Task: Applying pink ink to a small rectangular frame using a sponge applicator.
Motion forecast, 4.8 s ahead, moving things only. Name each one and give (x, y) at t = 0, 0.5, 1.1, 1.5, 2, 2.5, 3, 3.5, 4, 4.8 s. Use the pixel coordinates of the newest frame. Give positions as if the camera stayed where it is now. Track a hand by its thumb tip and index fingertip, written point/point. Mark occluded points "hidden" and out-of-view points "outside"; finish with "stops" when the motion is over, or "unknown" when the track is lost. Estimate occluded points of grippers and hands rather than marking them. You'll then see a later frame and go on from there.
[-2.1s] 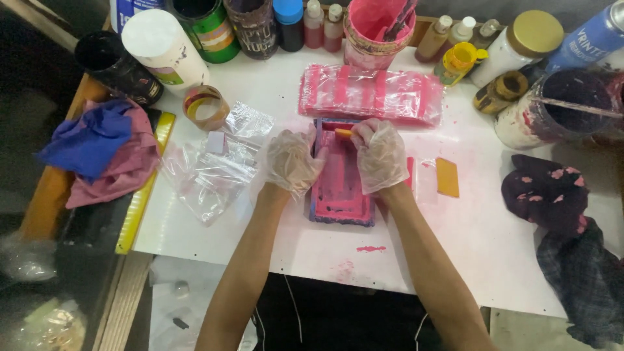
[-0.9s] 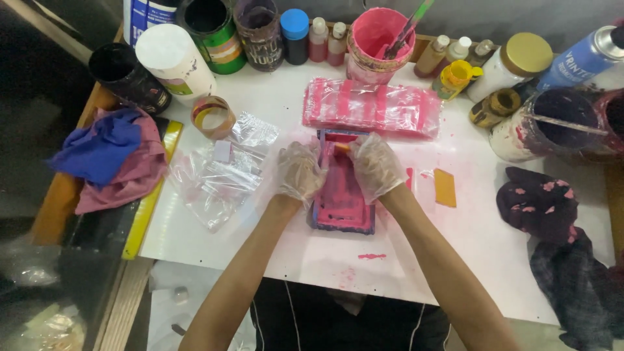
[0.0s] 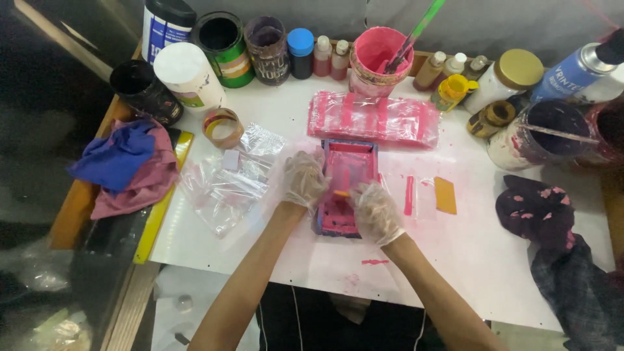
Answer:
small yellow squeegee with pink ink: (342, 194) (343, 157) (343, 196) (344, 156) (345, 170) (347, 158) (347, 181) (350, 173) (348, 159) (349, 158)
right hand: (345, 201)/(348, 196) (335, 167)/(339, 164) (342, 196)/(346, 192) (335, 165)/(339, 163) (341, 176)/(345, 175) (337, 164)/(341, 163) (345, 185)/(349, 185) (345, 179)/(349, 180) (343, 167)/(347, 170) (342, 170)/(347, 173)

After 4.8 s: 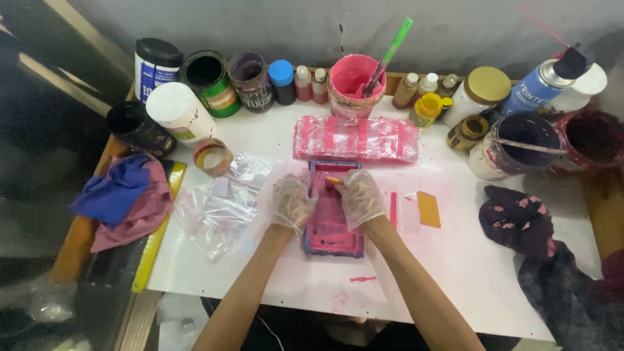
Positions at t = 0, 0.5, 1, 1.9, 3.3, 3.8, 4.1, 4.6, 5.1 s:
small yellow squeegee with pink ink: (334, 181) (331, 203) (329, 187) (337, 187) (331, 193) (330, 224) (332, 206) (333, 196) (336, 197)
right hand: (328, 194)/(333, 196) (334, 209)/(340, 212) (327, 198)/(332, 202) (325, 202)/(339, 205) (325, 203)/(332, 203) (330, 226)/(335, 226) (329, 214)/(333, 213) (332, 205)/(333, 203) (335, 204)/(334, 201)

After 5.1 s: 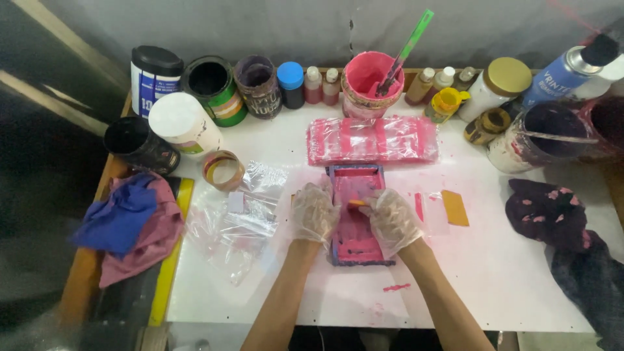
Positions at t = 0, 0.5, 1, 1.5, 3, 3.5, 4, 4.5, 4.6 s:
small blue screen-printing frame with pink ink: (359, 214) (361, 215) (357, 211) (356, 213) (356, 213) (335, 206) (329, 203) (342, 207) (344, 205)
small yellow squeegee with pink ink: (358, 203) (361, 198) (365, 198) (379, 216) (358, 179) stops
clear plastic sheet with pink stripes: (453, 245) (453, 245) (453, 245) (453, 245) (453, 245) (453, 245) (453, 245) (461, 225) (466, 225)
left hand: (342, 199)/(329, 188) (342, 197)/(329, 190) (341, 199)/(329, 188) (321, 183)/(315, 177) (341, 199)/(326, 189) (315, 195)/(303, 184) (310, 192)/(299, 179) (329, 193)/(315, 180) (328, 192)/(314, 178)
right hand: (359, 211)/(358, 208) (357, 206)/(354, 202) (355, 200)/(349, 196) (369, 202)/(367, 204) (477, 193)/(445, 163) (490, 189)/(451, 158) (473, 176)/(468, 173) (438, 197)/(444, 193) (443, 196)/(446, 193)

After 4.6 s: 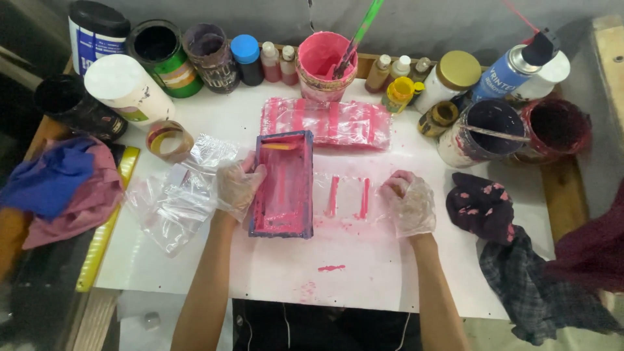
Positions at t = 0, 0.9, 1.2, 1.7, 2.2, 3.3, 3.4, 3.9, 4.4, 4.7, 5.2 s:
small blue screen-printing frame with pink ink: (283, 184) (281, 184) (276, 186) (258, 177) (262, 165) (267, 162) (272, 162) (296, 184) (305, 192) (308, 196) (310, 198)
small yellow squeegee with pink ink: (281, 146) (281, 146) (281, 146) (281, 146) (281, 146) (281, 146) (281, 146) (283, 155) (288, 160) (297, 163) (313, 145)
clear plastic sheet with pink stripes: (335, 197) (322, 195) (319, 230) stops
left hand: (265, 170)/(255, 155) (263, 167)/(254, 156) (257, 169)/(248, 159) (238, 165)/(227, 153) (235, 155)/(223, 145) (247, 144)/(235, 129) (251, 149)/(240, 134) (273, 167)/(265, 172) (282, 177)/(271, 166) (290, 183)/(278, 177) (295, 180)/(284, 179)
right hand: (381, 183)/(385, 180) (389, 189)/(393, 177) (406, 186)/(411, 173) (319, 176)/(313, 167) (306, 162)/(300, 158) (280, 158)/(291, 140) (286, 158)/(298, 141) (304, 170)/(304, 149) (304, 171)/(314, 160) (310, 181)/(323, 167) (329, 147)/(333, 143)

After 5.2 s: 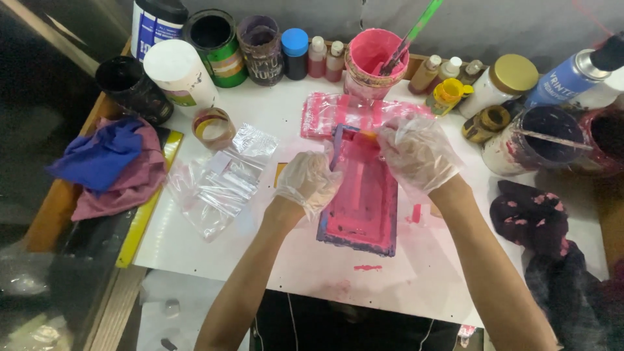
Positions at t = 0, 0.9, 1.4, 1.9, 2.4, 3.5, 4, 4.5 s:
small blue screen-printing frame with pink ink: (360, 191) (340, 195) (325, 190) (324, 187) stops
small yellow squeegee with pink ink: (367, 138) (347, 146) (332, 144) (328, 141) (329, 142) (318, 185) (323, 133) (320, 136)
left hand: (348, 171)/(332, 171) (326, 179)/(313, 154) (310, 176)/(297, 156) (309, 174)/(297, 154) (310, 170)/(299, 153) (284, 155)/(299, 149) (309, 172)/(300, 154) (308, 169)/(301, 152)
right hand: (379, 143)/(382, 139) (365, 146)/(366, 142) (341, 146)/(342, 144) (340, 146)/(341, 145) (340, 147)/(340, 143) (330, 191)/(336, 191) (335, 148)/(330, 152) (339, 140)/(344, 147)

